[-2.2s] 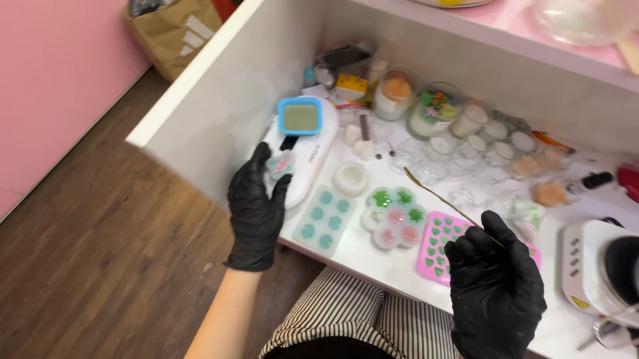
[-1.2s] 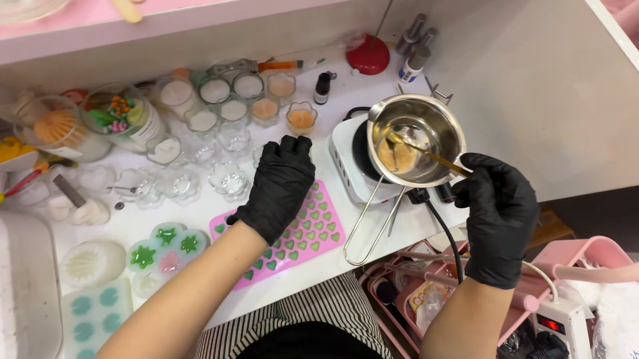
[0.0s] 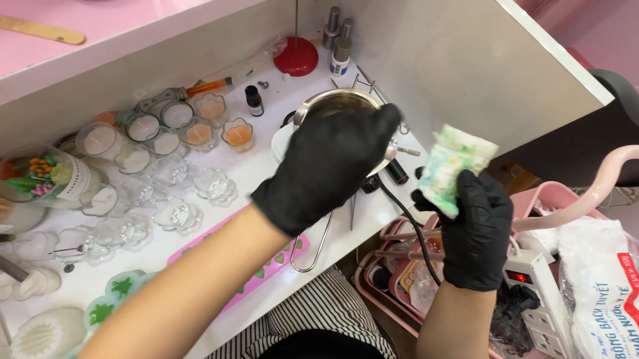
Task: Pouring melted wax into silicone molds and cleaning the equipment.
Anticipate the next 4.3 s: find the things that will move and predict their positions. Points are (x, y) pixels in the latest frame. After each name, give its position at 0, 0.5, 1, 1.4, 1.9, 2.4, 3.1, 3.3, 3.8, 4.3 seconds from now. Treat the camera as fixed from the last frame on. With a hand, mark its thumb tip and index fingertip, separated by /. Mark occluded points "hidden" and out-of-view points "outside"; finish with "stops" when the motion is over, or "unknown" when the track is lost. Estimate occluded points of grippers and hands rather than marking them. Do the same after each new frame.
long gold spoon: (350, 171) (353, 188) (343, 203) (339, 186) (362, 161) (360, 179) (367, 144) (369, 138) (383, 118) (391, 128)
green-stained white tissue: (454, 168) (378, 129) (377, 164) (377, 157) (391, 125) (367, 140) (355, 167) (350, 169) (359, 161) (374, 164)
left hand: (371, 165)/(386, 133) (325, 263)/(326, 244) (290, 269)/(296, 236) (305, 240)/(310, 199) (332, 246)/(342, 223) (346, 238)/(353, 227) (350, 217)/(354, 222) (348, 217)/(357, 214) (349, 211)/(362, 208) (364, 210)/(375, 214)
right hand: (469, 174)/(454, 163) (419, 134)/(386, 131) (412, 134)/(386, 125) (374, 144)/(372, 131) (424, 114)/(399, 92) (395, 128)/(374, 115) (371, 150)/(349, 149) (368, 154)/(347, 148) (373, 146)/(351, 147) (397, 155)/(365, 136)

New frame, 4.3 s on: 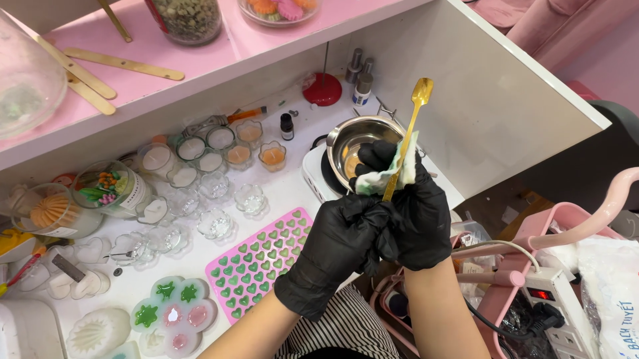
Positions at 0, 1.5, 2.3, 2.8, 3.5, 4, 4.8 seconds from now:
long gold spoon: (405, 143) (343, 172) (347, 166) (346, 163) (338, 170) stops
green-stained white tissue: (391, 172) (475, 167) (348, 277) (353, 282) (350, 286) (394, 274) (391, 272)
steel melting pot with wire handle: (365, 150) (365, 150) (365, 150) (365, 150) (350, 149) (351, 148) (360, 153)
left hand: (382, 214)/(391, 219) (324, 201)/(332, 189) (329, 200)/(342, 178) (334, 194)/(339, 167) (303, 218)/(310, 203) (342, 232)/(364, 225) (343, 220)/(342, 218)
right hand: (411, 165)/(382, 149) (507, 154)/(481, 150) (342, 249)/(330, 259) (340, 260)/(334, 260) (359, 277)/(346, 271) (417, 270)/(410, 255) (399, 260)/(389, 248)

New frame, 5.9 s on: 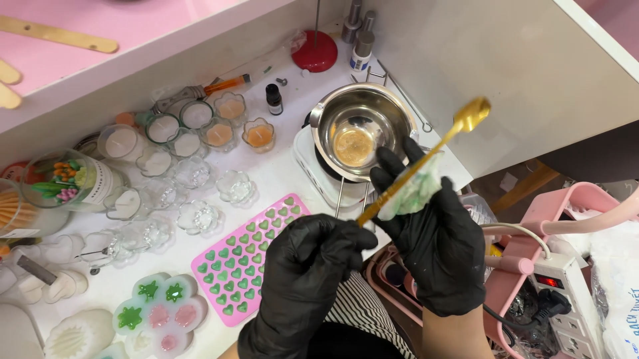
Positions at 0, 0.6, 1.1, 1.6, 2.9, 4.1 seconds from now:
long gold spoon: (419, 165) (329, 154) (338, 150) (333, 142) (349, 143) (349, 140)
green-stained white tissue: (414, 189) (423, 143) (364, 142) (359, 145) (359, 149) hidden
left hand: (349, 241)/(353, 234) (327, 224)/(345, 221) (335, 210)/(354, 216) (336, 204)/(353, 214) (339, 214)/(348, 218) (332, 207)/(342, 210)
right hand: (438, 185)/(410, 147) (433, 125)/(419, 113) (382, 116)/(377, 98) (352, 131)/(356, 141) (373, 154)/(372, 155) (351, 145)/(348, 141)

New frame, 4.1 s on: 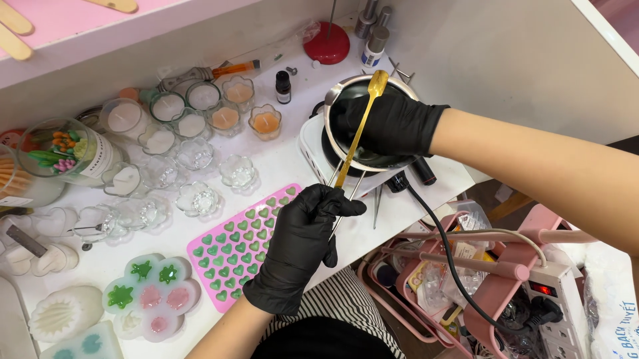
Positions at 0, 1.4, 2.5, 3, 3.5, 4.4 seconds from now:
long gold spoon: (358, 133) (327, 122) (334, 129) (349, 143) (358, 150) (379, 152)
green-stained white tissue: hidden (419, 133) (476, 141) (420, 141) (378, 141) hidden
left hand: (335, 200)/(344, 204) (325, 190)/(341, 202) (331, 198)/(346, 203) (345, 210)/(356, 214) (353, 217)/(358, 215) (351, 217)/(360, 213)
right hand: (356, 140)/(354, 136) (424, 155)/(403, 141) (510, 103)/(447, 118) (395, 119)/(383, 105) (400, 160)/(387, 154) (395, 144)/(383, 136)

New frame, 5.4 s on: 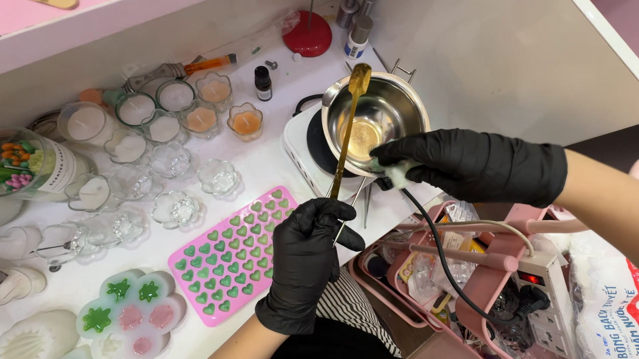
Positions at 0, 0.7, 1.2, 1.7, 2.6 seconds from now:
long gold spoon: (346, 135) (330, 121) (360, 132) (347, 118) (340, 116)
green-stained white tissue: (392, 171) (393, 158) (382, 120) (361, 141) (413, 110)
steel melting pot with wire handle: (374, 124) (376, 124) (386, 131) (373, 117) (370, 120)
left hand: (334, 219)/(348, 213) (323, 198)/(340, 202) (334, 203)/(351, 211) (320, 194)/(336, 197) (316, 186)/(330, 191)
right hand: (412, 178)/(381, 164) (410, 170)/(382, 160) (398, 117)/(392, 106) (361, 145)/(348, 127) (425, 127)/(407, 121)

